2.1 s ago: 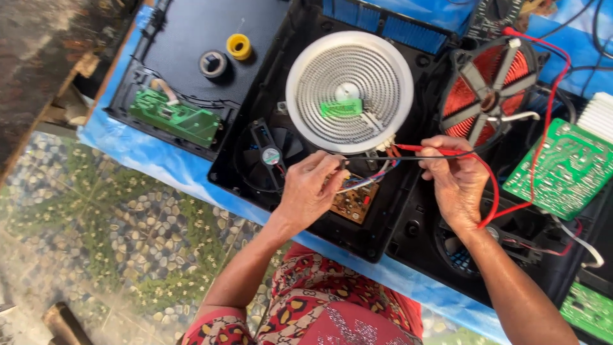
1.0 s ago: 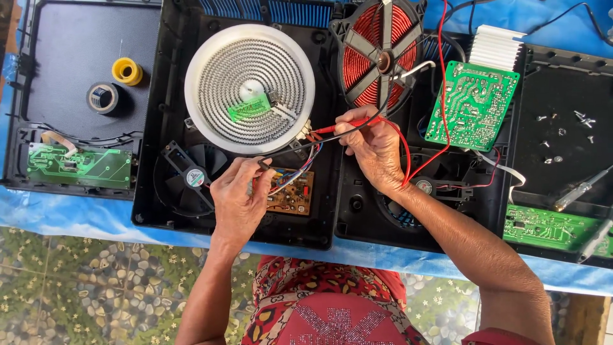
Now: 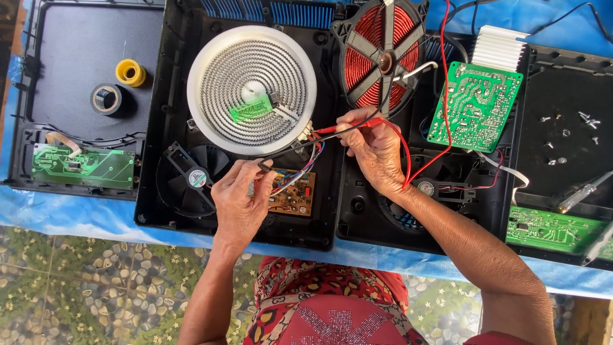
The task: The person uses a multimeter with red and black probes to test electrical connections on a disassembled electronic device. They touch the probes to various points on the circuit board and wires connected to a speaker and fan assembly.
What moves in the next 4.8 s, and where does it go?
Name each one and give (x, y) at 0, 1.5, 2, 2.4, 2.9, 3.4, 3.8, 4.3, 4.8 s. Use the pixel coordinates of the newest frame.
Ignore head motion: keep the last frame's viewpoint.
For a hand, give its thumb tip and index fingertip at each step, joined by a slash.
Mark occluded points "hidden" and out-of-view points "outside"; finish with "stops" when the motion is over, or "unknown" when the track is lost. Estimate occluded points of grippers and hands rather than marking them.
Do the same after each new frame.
black multimeter probe: (267, 169) (264, 168) (257, 168) (257, 169) (260, 169) (260, 170) (263, 170) (259, 170) (245, 179)
left hand: (273, 171)/(273, 161) (271, 169)/(273, 161) (265, 167)/(264, 159) (265, 169)/(265, 159) (268, 168)/(268, 159) (267, 168)/(266, 159) (270, 169)/(270, 163) (267, 168)/(267, 160) (252, 178)/(251, 170)

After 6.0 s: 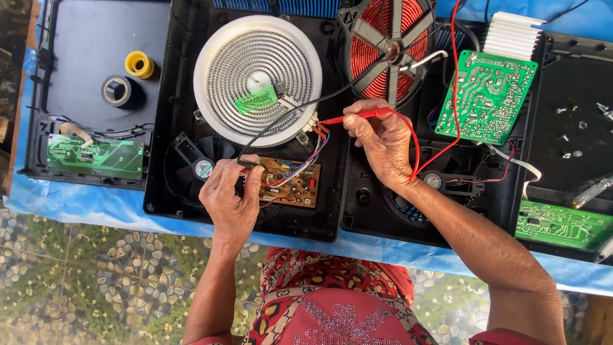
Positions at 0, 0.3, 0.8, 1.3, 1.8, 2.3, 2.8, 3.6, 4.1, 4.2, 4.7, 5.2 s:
right hand: (346, 117)/(349, 113) (343, 114)/(346, 110) (339, 118)/(342, 115) (340, 116)/(343, 113) (341, 117)/(344, 114) (341, 118)/(344, 115) (334, 119)/(337, 117) (336, 118)/(339, 117) (342, 118)/(344, 115) (341, 118)/(343, 115) (339, 119)/(340, 117) (334, 118)/(337, 115)

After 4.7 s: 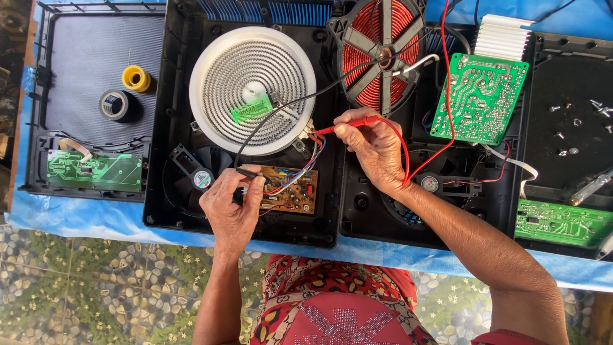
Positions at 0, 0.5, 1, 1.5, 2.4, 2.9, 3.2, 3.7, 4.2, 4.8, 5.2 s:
red multimeter probe: (348, 125) (347, 125) (343, 127) (341, 128) (341, 127) (346, 124) (347, 124) (347, 125) (357, 131) (352, 164) (362, 211)
black multimeter probe: (249, 173) (249, 174) (249, 174) (249, 173) (250, 174) (251, 174) (251, 174) (251, 173) (259, 182) (282, 187) (299, 200)
left hand: (258, 174)/(260, 167) (258, 173)/(258, 165) (258, 174)/(259, 166) (258, 174)/(259, 166) (258, 175)/(259, 166) (259, 174)/(260, 166) (259, 175)/(260, 167) (259, 174)/(261, 168) (265, 178)/(266, 173) (280, 189)/(267, 172) (302, 202)/(299, 188)
right hand: (334, 125)/(335, 123) (329, 125)/(332, 122) (327, 127)/(329, 123) (326, 129)/(329, 122) (326, 131)/(333, 128) (330, 126)/(336, 124) (333, 124)/(338, 124) (334, 125)/(337, 123) (350, 126)/(346, 138) (348, 156)/(342, 168) (363, 204)/(352, 209)

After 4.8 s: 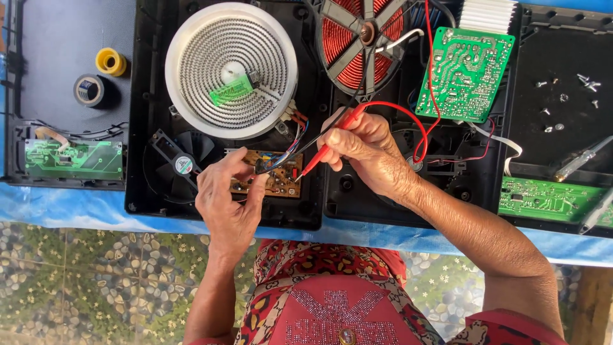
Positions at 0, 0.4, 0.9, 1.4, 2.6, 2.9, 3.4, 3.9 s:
red multimeter probe: (331, 142) (341, 188) (340, 182) (344, 184) (345, 181) (341, 178) (334, 174) (339, 178)
black multimeter probe: (263, 169) (280, 181) (260, 162) (260, 162) (260, 162) hidden hidden hidden
left hand: (261, 170)/(246, 153) (284, 183)/(279, 168) (300, 198)/(302, 188) (304, 193)/(306, 193) (302, 183)/(303, 185) (300, 186)/(304, 186) (303, 189)/(302, 187) (304, 189)/(304, 184)
right hand: (327, 134)/(322, 146) (341, 181)/(331, 187) (339, 183)/(328, 178) (337, 184)/(333, 179) (333, 182)/(333, 181) (331, 178)/(332, 176) (332, 170)/(332, 179) (328, 173)/(332, 184)

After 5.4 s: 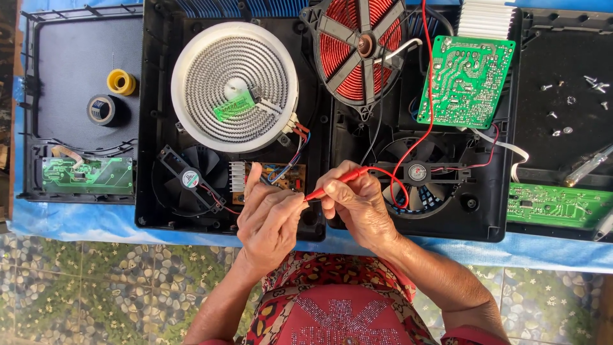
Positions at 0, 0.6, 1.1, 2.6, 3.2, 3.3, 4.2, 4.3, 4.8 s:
red multimeter probe: (335, 184) (334, 189) (337, 185) (338, 182) (337, 183) (336, 184) (350, 184) (354, 178) (363, 118)
black multimeter probe: (258, 172) (258, 172) (258, 172) (258, 172) (258, 172) (258, 172) (258, 172) (258, 172) (269, 184)
left hand: (308, 200)/(306, 196) (296, 201)/(299, 197) (307, 201)/(306, 200) (304, 194)/(307, 192) (306, 199)/(305, 190) (303, 197)/(303, 191) (308, 191)/(310, 188) (311, 189)/(315, 186) (246, 176)/(255, 165)
right hand: (327, 182)/(328, 189) (326, 190)/(328, 188) (326, 182)/(331, 191) (329, 182)/(332, 187) (332, 183)/(332, 180) (331, 184)/(331, 180) (314, 194)/(315, 183) (314, 190)/(315, 180) (329, 129)/(329, 124)

